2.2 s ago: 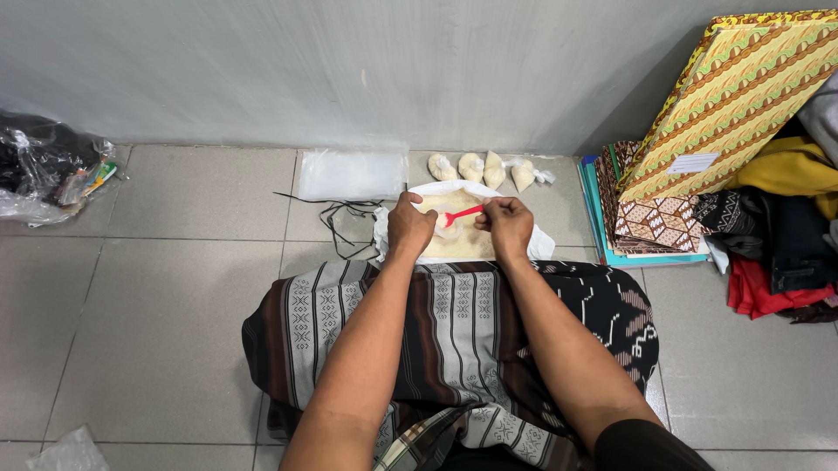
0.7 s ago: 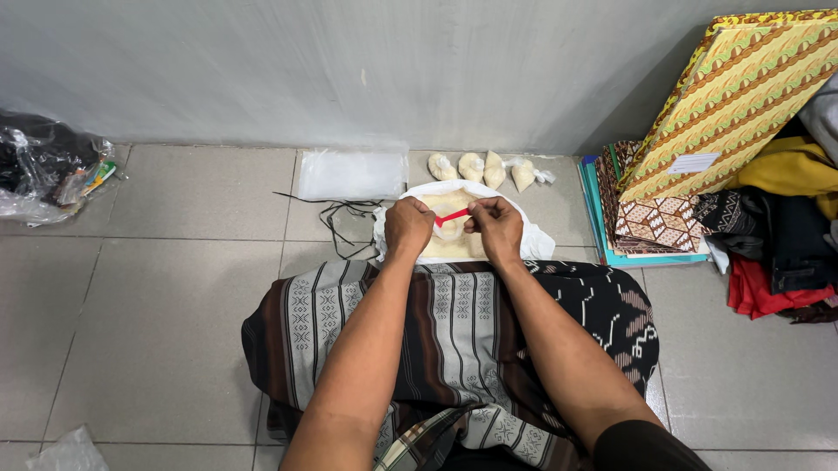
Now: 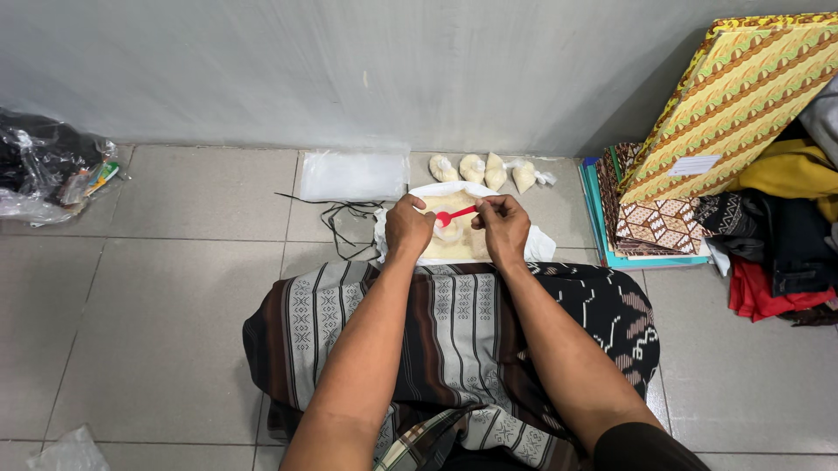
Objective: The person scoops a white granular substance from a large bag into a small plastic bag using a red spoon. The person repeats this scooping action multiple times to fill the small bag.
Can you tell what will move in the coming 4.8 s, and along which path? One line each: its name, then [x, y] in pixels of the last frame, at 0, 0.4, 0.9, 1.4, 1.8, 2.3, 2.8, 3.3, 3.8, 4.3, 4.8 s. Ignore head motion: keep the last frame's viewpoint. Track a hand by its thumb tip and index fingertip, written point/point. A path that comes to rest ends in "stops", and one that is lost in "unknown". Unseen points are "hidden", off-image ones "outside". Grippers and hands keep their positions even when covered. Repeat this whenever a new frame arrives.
red plastic spoon: [457, 213] [456, 214] [455, 216] [454, 216] [455, 215] [455, 213] [458, 214] [485, 194] [487, 202] [498, 209] [505, 218]
right hand: [479, 201]/[481, 204] [480, 201]/[482, 204] [479, 202]/[480, 206] [474, 208]/[477, 209] [473, 205]/[477, 208] [466, 210]/[470, 207] [465, 209]/[472, 209] [507, 188]/[507, 187] [511, 190]/[508, 192] [516, 192]/[511, 186] [523, 194]/[521, 189]

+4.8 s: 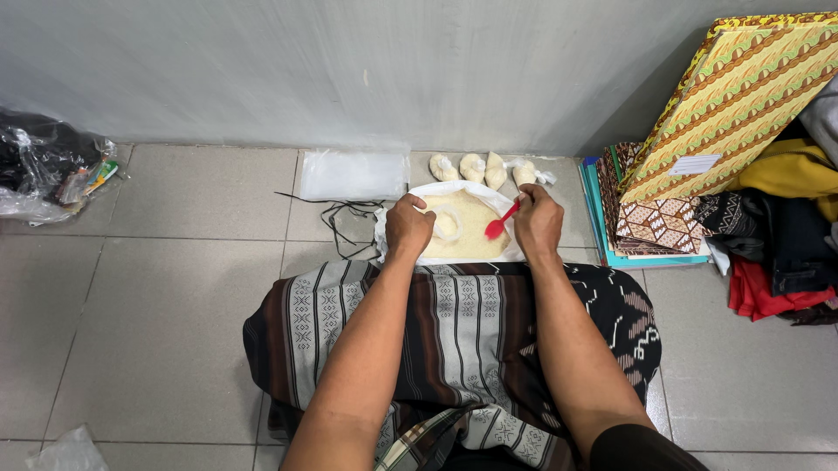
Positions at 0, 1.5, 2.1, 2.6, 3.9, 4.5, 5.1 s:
red plastic spoon: [505, 217] [498, 228] [489, 229] [477, 212] [460, 212] stops
right hand: [524, 194]/[522, 189] [516, 206]/[511, 202] [514, 207]/[508, 206] [506, 199]/[504, 194] [488, 203]/[484, 200] stops

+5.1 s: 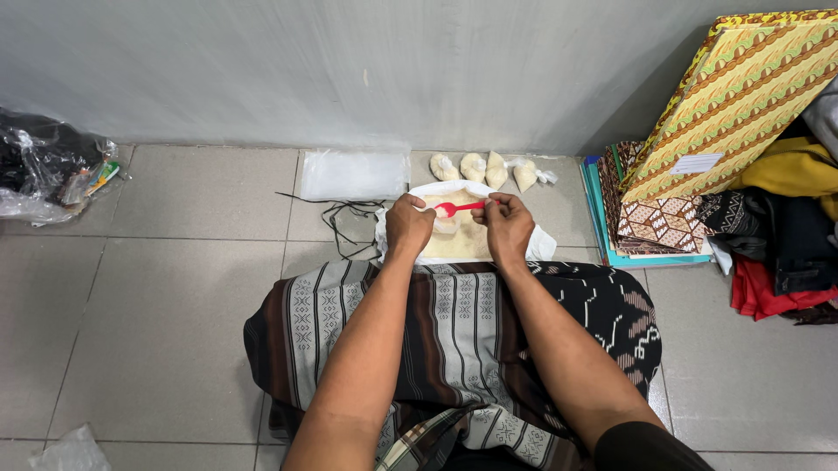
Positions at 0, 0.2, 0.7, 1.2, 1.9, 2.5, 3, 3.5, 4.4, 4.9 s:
red plastic spoon: [462, 207] [465, 206] [471, 205] [462, 206] [457, 205] [452, 208] [485, 192] [489, 270] [490, 271] [485, 218]
right hand: [489, 198]/[487, 197] [491, 198]/[488, 197] [495, 198]/[492, 195] [483, 202]/[480, 200] [477, 206]/[473, 203] [477, 216]/[470, 212] [520, 188]/[520, 187] [466, 218]/[466, 222] [460, 220]/[464, 225] [470, 222]/[476, 221]

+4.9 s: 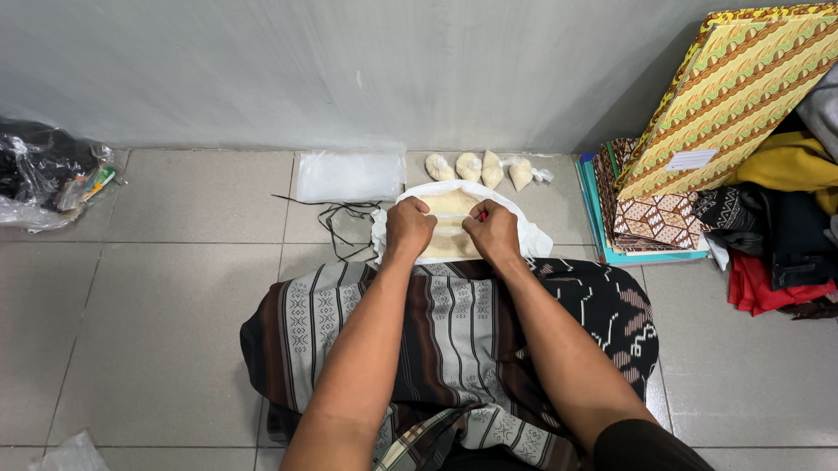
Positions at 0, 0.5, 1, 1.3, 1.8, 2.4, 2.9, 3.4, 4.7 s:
red plastic spoon: [482, 218] [477, 218] [482, 215] [485, 214] [485, 215] [493, 258] [502, 227] [474, 221] [481, 219]
left hand: [432, 221]/[424, 214] [432, 214]/[427, 208] [433, 208]/[427, 201] [436, 211]/[429, 203] [436, 211]/[430, 204] [430, 213]/[425, 207] [442, 223]/[429, 221] [436, 221]/[435, 228] [456, 223]/[454, 225]
right hand: [467, 223]/[473, 221] [467, 217]/[470, 205] [471, 212]/[473, 205] [472, 209]/[474, 205] [471, 211]/[475, 204] [480, 215]/[478, 210] [517, 186]/[505, 183] [487, 204]/[485, 188] [465, 221]/[462, 218]

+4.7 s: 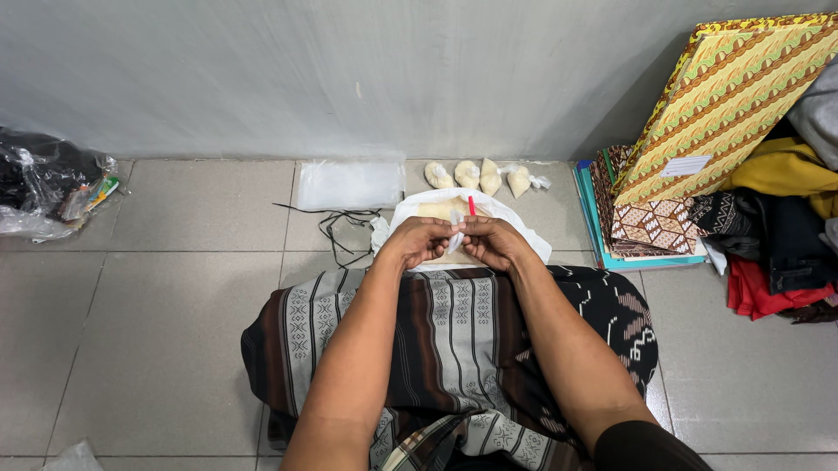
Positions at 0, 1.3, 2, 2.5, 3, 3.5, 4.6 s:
small clear plastic bag: [454, 234] [458, 227] [452, 222] [459, 216] [458, 232] [455, 236] [457, 226]
left hand: [455, 228]/[452, 231] [443, 224]/[431, 218] [435, 215]/[434, 214] [437, 210]/[444, 211] [447, 224]/[448, 223] [453, 232]/[450, 232] [437, 221]/[430, 210]
right hand: [463, 226]/[460, 224] [478, 219]/[477, 219] [478, 216]/[473, 220] [487, 212]/[478, 210] [475, 221]/[472, 221] [463, 229]/[465, 228] [476, 225]/[480, 218]

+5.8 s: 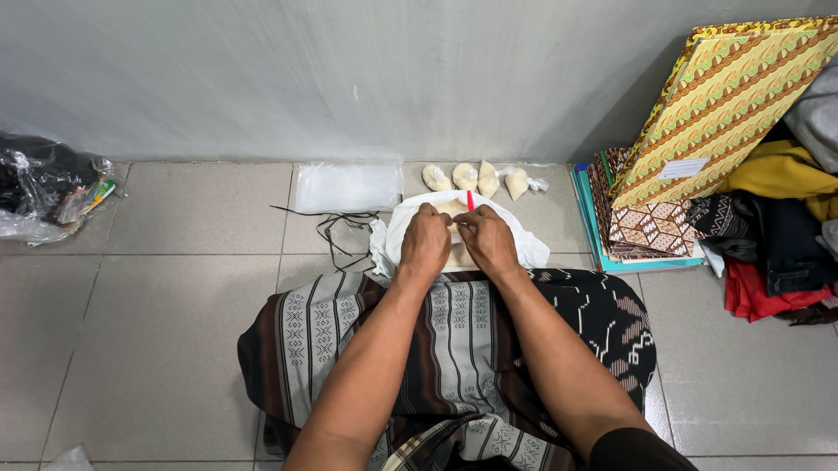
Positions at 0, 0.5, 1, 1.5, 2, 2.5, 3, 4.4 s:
red plastic spoon: [470, 207] [470, 207] [467, 218] [482, 222] [501, 218] [499, 216] [479, 233] [461, 217]
left hand: [441, 227]/[448, 222] [427, 222]/[436, 209] [428, 227]/[432, 213] [433, 228]/[426, 209] [427, 217]/[424, 205] [422, 219]/[415, 207] [419, 217]/[413, 205] [432, 218]/[421, 204]
right hand: [464, 227]/[459, 221] [457, 219]/[451, 211] [469, 218]/[478, 202] [489, 208]/[494, 197] [515, 205]/[523, 190] [521, 202]/[517, 197] [499, 215]/[495, 218] [486, 203]/[486, 202]

